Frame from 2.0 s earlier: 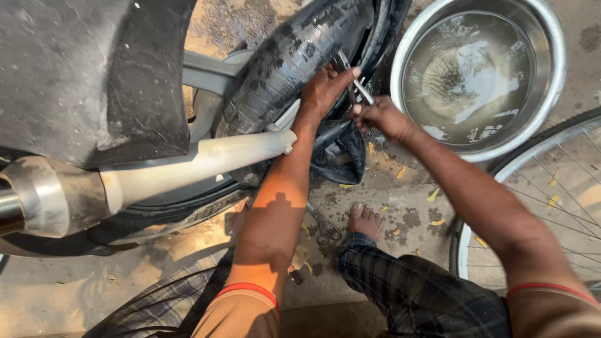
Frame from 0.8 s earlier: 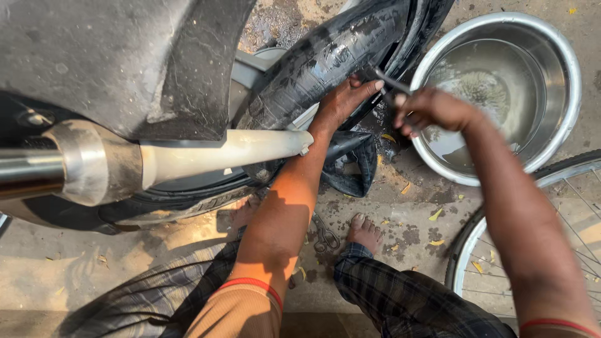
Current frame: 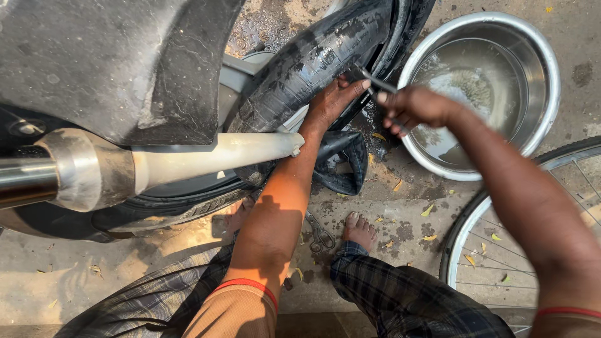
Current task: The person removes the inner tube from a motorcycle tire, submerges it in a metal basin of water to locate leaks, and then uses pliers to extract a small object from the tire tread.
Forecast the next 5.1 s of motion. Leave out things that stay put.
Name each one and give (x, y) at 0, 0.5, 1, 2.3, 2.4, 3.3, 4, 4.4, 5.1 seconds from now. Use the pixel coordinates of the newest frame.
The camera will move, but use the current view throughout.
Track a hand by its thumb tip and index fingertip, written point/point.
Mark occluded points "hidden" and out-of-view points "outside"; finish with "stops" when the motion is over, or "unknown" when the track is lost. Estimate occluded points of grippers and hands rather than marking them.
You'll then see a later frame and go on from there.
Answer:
metal pliers: (378, 90) (363, 96) (385, 89) (385, 72) (383, 85) (360, 94) (363, 98) (386, 82) (378, 85)
right hand: (376, 94)/(386, 114) (362, 113)/(360, 119) (384, 88)/(398, 106) (380, 72)/(403, 95) (384, 83)/(400, 103) (355, 110)/(361, 122) (357, 122)/(356, 124) (391, 92)/(397, 111) (381, 103)/(384, 115)

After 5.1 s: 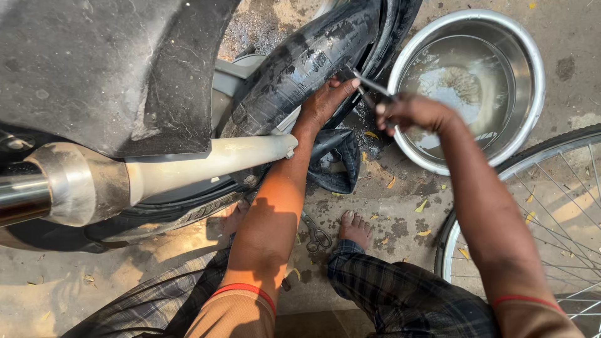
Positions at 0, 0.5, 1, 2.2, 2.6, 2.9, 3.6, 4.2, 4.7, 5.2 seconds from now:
metal pliers: (370, 90) (379, 86) (354, 101) (352, 100) (371, 89) (346, 103) (344, 103) (356, 94) (374, 70) (347, 100)
left hand: (355, 83)/(340, 85) (357, 85)/(345, 86) (353, 83)/(341, 91) (353, 87)/(342, 93) (351, 86)/(343, 90) (345, 84)/(337, 92) (341, 83)/(337, 89) stops
right hand: (373, 107)/(376, 119) (392, 96)/(398, 107) (352, 124)/(352, 133) (356, 124)/(356, 132) (384, 99)/(395, 116) (344, 127)/(345, 133) (340, 127)/(340, 134) (364, 114)/(367, 121) (373, 75)/(396, 96) (345, 122)/(349, 134)

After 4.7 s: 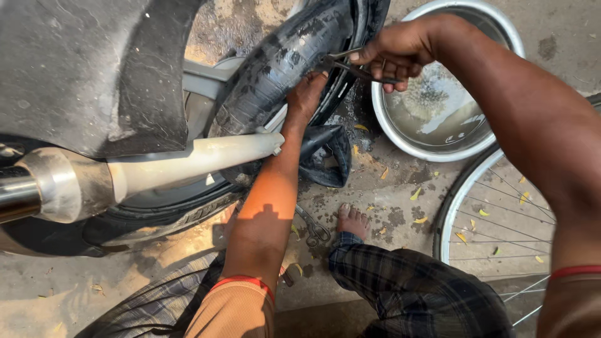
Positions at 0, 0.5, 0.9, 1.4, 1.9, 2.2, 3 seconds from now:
metal pliers: (357, 65) (335, 96) (360, 74) (358, 85) (335, 100) (366, 76) (369, 62)
right hand: (356, 70)/(381, 88) (334, 117)/(340, 129) (364, 80)/(381, 94) (352, 96)/(368, 112) (333, 127)/(337, 133) (360, 66)/(384, 81) (365, 61)/(389, 76)

